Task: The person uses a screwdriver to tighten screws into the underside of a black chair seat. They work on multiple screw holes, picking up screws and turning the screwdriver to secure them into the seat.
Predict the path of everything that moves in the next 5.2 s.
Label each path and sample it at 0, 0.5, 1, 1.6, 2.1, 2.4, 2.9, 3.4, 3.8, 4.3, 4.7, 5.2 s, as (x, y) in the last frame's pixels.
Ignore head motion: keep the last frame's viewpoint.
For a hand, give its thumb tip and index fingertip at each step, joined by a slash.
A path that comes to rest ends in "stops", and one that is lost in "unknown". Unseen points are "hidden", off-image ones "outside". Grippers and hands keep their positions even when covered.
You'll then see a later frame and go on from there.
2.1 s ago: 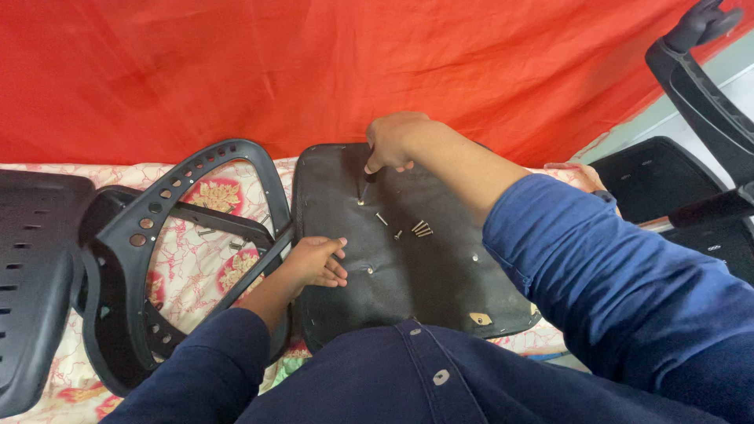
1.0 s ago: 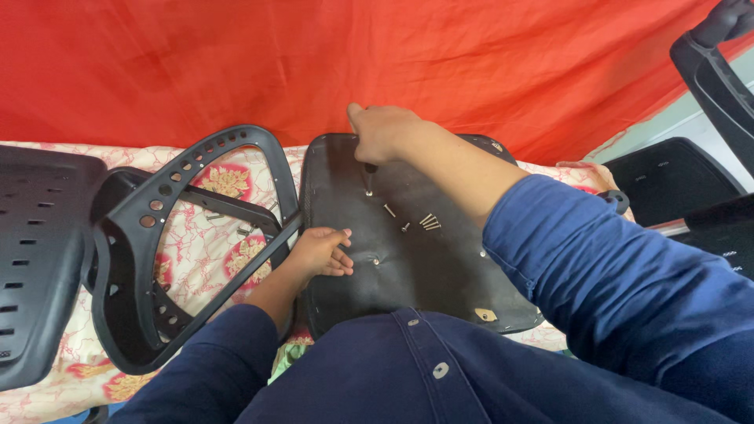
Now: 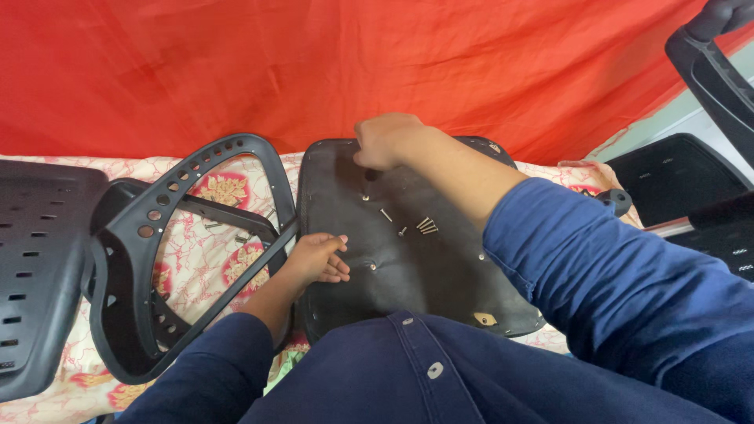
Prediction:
right hand: (359, 160)/(369, 148) (357, 151)/(372, 138) (365, 161)/(362, 124) (324, 166)/(339, 169) (338, 138)/(335, 142) (334, 134)/(348, 153) (340, 139)/(348, 132) (344, 139)/(358, 128) (337, 135)/(356, 131) (343, 134)/(359, 132) (345, 129)/(358, 135) (344, 139)/(355, 143)

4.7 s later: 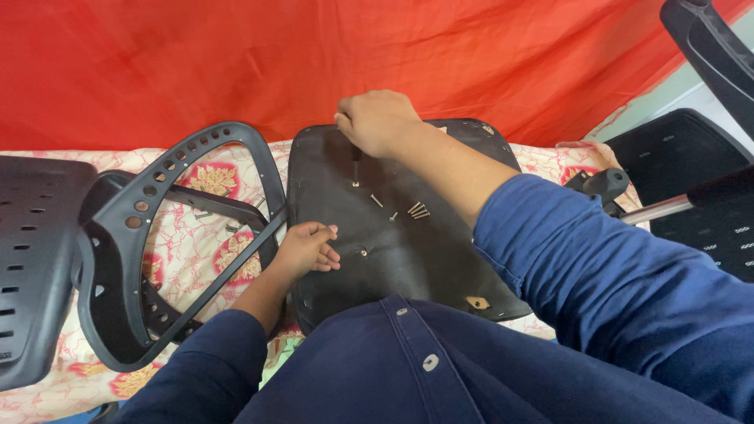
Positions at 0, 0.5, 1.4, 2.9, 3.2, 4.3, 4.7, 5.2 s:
black-handled screwdriver: (356, 153) (353, 157) (354, 152) (341, 147) (342, 150) (350, 157) (358, 147) (362, 148)
left hand: (335, 229)/(333, 240) (336, 230)/(334, 240) (357, 267)/(329, 214) stops
right hand: (337, 117)/(351, 123) (337, 128)/(348, 132) (339, 130)/(357, 123) (326, 104)/(321, 122) (313, 117)/(329, 125) (318, 124)/(304, 124) (353, 103)/(337, 110) (351, 106)/(351, 108)

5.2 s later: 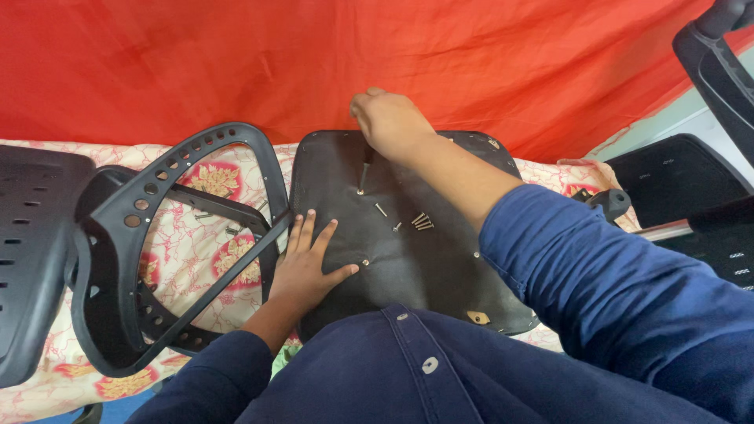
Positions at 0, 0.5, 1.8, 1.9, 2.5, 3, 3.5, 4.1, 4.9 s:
black-handled screwdriver: (369, 153) (364, 159) (377, 154) (377, 156) (369, 156) (375, 158) (389, 158) (377, 153) (371, 145)
right hand: (360, 111)/(359, 113) (369, 155)/(369, 127) (365, 124)/(355, 108) (358, 121)/(356, 113) (374, 122)/(371, 122) (368, 126)/(380, 124) (394, 98)/(405, 132) (379, 115)/(390, 119) (376, 101)/(365, 117)

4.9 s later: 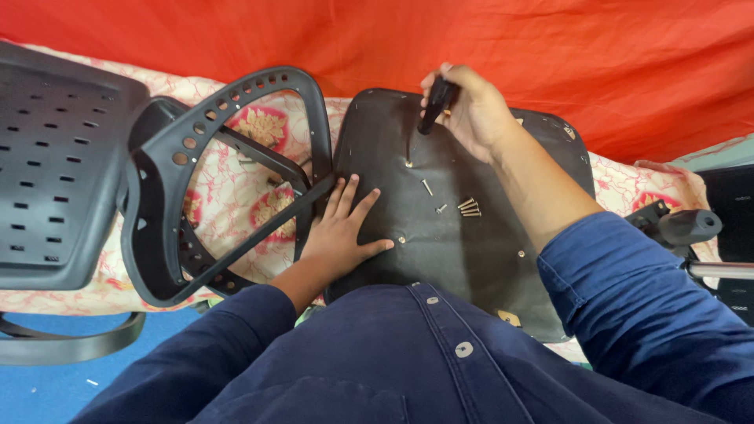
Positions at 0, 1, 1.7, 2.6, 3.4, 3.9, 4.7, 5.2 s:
black-handled screwdriver: (431, 114) (445, 129) (438, 128) (434, 122) (432, 129) (432, 133) (441, 139) (426, 127)
right hand: (447, 66)/(430, 82) (465, 85)/(463, 104) (450, 83)/(448, 97) (453, 68)/(442, 86) (451, 88)/(432, 108) (449, 94)/(434, 115) (466, 100)/(454, 121) (437, 84)/(427, 93)

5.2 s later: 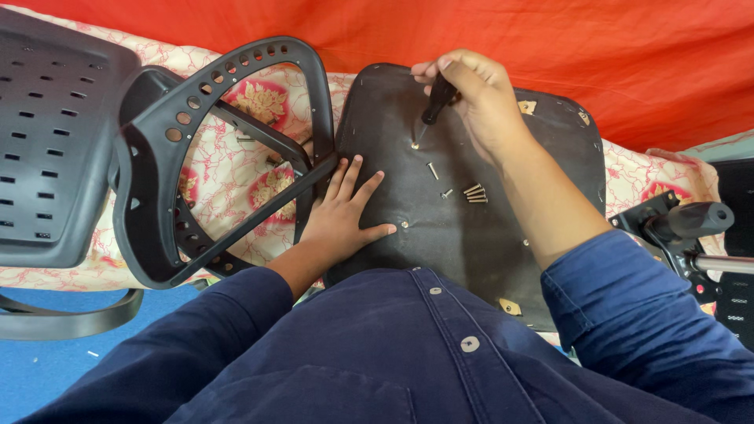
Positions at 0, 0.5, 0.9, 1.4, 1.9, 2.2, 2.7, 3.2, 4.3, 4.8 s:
right hand: (448, 58)/(437, 68) (429, 75)/(445, 82) (416, 64)/(424, 99) (442, 57)/(425, 66) (431, 65)/(442, 75) (424, 63)/(427, 89) (438, 67)/(441, 77) (475, 56)/(453, 67) (442, 56)/(442, 71) (463, 41)/(437, 58)

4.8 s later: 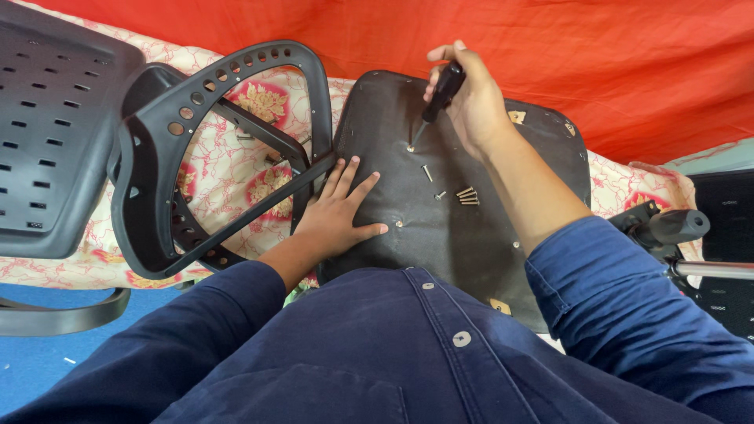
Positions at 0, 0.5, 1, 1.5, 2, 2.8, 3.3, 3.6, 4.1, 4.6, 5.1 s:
black-handled screwdriver: (435, 106) (436, 115) (435, 106) (432, 112) (441, 105) (458, 131) (486, 173) (532, 186) (579, 173) (570, 185) (549, 204)
long silver screw: (428, 173) (428, 173) (428, 173) (428, 173) (428, 173) (428, 173) (428, 173) (428, 173) (428, 173) (407, 185) (392, 227)
left hand: (385, 233)/(376, 173) (384, 234)/(375, 174) (383, 234)/(375, 174) (384, 234)/(375, 174) (384, 234)/(375, 174) (383, 235)/(376, 176) (385, 238)/(377, 179) (395, 221)/(375, 180) (420, 175)/(391, 158) (397, 175)/(393, 171) (373, 221)/(370, 219)
right hand: (461, 46)/(435, 62) (442, 69)/(452, 83) (449, 59)/(439, 77) (433, 57)/(426, 78) (470, 54)/(445, 68) (490, 101)/(487, 99) (524, 168)/(517, 175) (575, 178)/(569, 185) (594, 153)/(605, 158) (570, 173)/(584, 170) (529, 212)/(539, 197)

